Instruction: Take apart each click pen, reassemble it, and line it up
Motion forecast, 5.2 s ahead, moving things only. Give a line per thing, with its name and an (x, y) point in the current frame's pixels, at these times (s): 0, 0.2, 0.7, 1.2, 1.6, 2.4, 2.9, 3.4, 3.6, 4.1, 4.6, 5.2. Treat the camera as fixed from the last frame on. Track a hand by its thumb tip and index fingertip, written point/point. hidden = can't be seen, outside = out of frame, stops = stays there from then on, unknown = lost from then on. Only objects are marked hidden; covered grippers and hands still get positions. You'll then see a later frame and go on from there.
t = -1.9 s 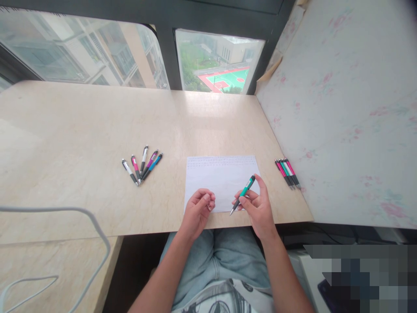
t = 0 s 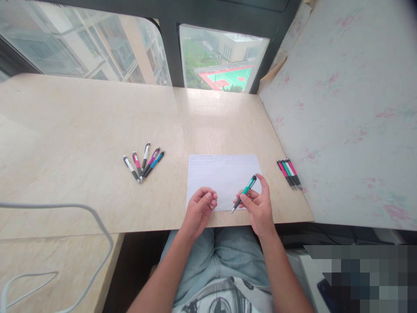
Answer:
green click pen: (244, 193) (246, 192) (233, 189) (225, 174) (214, 165) (212, 166) (213, 166) (213, 166) (213, 166) (212, 166) (213, 165) (235, 169)
left hand: (212, 195)/(213, 194) (209, 194)/(210, 193) (206, 194)/(208, 194) (204, 195)/(204, 184) stops
right hand: (243, 195)/(256, 176) (244, 192)/(252, 177) (233, 191)/(248, 171) (220, 168)/(225, 177) (205, 161)/(205, 168) (205, 162)/(209, 172) (204, 162)/(208, 172) (206, 161)/(209, 171) (206, 162)/(209, 172) (205, 162)/(209, 172) (208, 162)/(211, 171) (227, 163)/(226, 161)

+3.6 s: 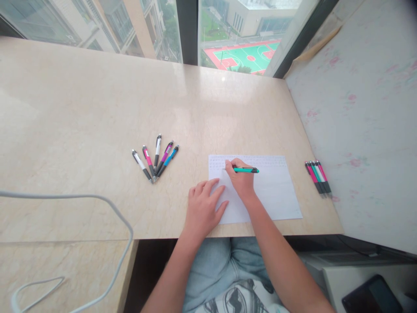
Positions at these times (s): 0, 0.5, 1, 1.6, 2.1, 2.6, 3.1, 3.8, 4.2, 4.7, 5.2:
green click pen: (242, 170) (241, 171) (242, 169) (267, 176) (277, 195) (274, 194) (291, 193) (306, 185) (311, 182) (311, 176) (313, 181)
right hand: (227, 161)/(231, 172) (227, 161)/(230, 172) (230, 161)/(233, 173) (256, 165)/(251, 161) (274, 186)/(276, 172) (280, 184)/(269, 172) (293, 193)/(284, 185) (307, 194)/(305, 191) (315, 193)/(311, 192) (318, 187)/(315, 185) (266, 192)/(258, 189)

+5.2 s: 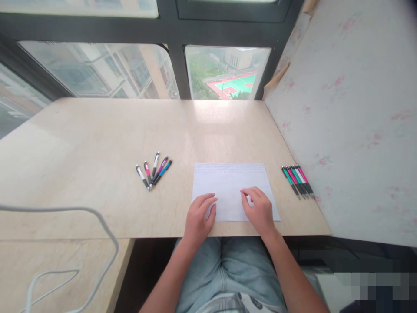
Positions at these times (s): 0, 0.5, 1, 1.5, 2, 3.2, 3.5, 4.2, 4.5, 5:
blue click pen: (163, 171) (163, 171) (167, 173) (187, 187) (199, 189) (213, 201) stops
left hand: (213, 206)/(219, 201) (165, 187)/(166, 179) (166, 180)/(163, 173) (189, 186)/(189, 183) (198, 193)/(197, 184) (214, 203)/(215, 199) (217, 205)/(219, 203) (214, 202)/(216, 202) stops
right hand: (245, 195)/(239, 193) (251, 192)/(247, 191) (251, 193)/(247, 192) (253, 191)/(250, 187) (251, 191)/(247, 188) (236, 198)/(234, 214) (235, 199)/(235, 216) (231, 206)/(229, 211) (235, 203)/(233, 212) (234, 204)/(232, 208)

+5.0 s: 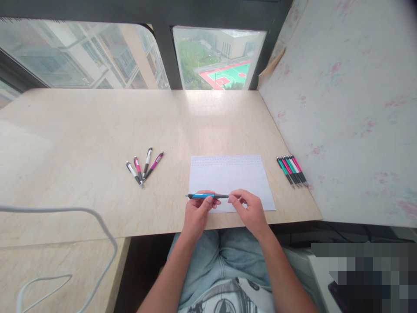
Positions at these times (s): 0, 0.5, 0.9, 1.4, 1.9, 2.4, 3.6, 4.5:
blue click pen: (207, 196) (204, 194) (203, 193) (197, 192) (196, 191) (197, 191) stops
silver pen tip cone: hidden (231, 196) (236, 184) (236, 185) (216, 171) stops
black rubber pen grip: hidden hidden hidden hidden hidden hidden (227, 178) (217, 173)
left hand: (212, 196)/(213, 194) (210, 195)/(211, 193) (207, 194)/(208, 191) (203, 193)/(204, 190) (201, 191)/(202, 189) (202, 192)/(203, 189) (204, 193)/(201, 189) (205, 194)/(204, 191)
right hand: (231, 197)/(229, 201) (234, 197)/(231, 195) (238, 187)/(234, 187) (239, 187)/(235, 188) (218, 172)/(215, 174) (220, 174)/(218, 172) (231, 182)/(229, 182) (223, 186)/(219, 198)

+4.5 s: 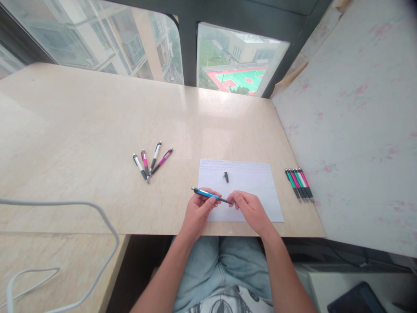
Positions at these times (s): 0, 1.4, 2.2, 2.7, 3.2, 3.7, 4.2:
blue click pen: (209, 195) (214, 203) (214, 200) (210, 198) stops
black pen front tube: hidden hidden hidden (233, 202) (239, 200) (241, 189) (233, 180)
left hand: (216, 198)/(214, 194) (221, 205)/(220, 202) (219, 202)/(218, 199) (217, 200)/(216, 197) (211, 197)/(211, 195) (212, 197)/(211, 194) (214, 198)/(214, 196)
right hand: (234, 192)/(228, 203) (236, 206)/(232, 211) (236, 206)/(235, 199) (243, 204)/(238, 207) (248, 205)/(245, 202) (246, 194)/(244, 193) (237, 185)/(238, 189)

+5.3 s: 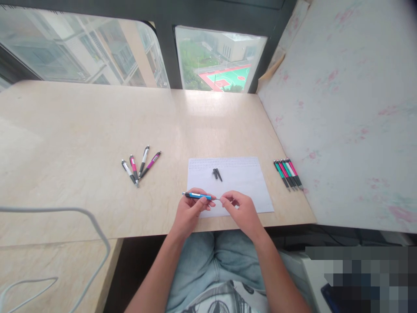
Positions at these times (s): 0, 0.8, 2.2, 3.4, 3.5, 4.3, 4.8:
thin ink refill: (219, 200) (212, 193) (219, 201) (221, 178) stops
left hand: (208, 198)/(206, 196) (197, 191)/(196, 189) (205, 196)/(205, 194) (206, 197)/(204, 195) (206, 196)/(203, 195) (199, 194)/(198, 192) (203, 195)/(201, 193)
right hand: (222, 199)/(220, 204) (236, 199)/(232, 202) (224, 203)/(223, 206) (211, 195)/(209, 198) (213, 195)/(210, 199) (230, 185)/(228, 185) (226, 183)/(224, 183)

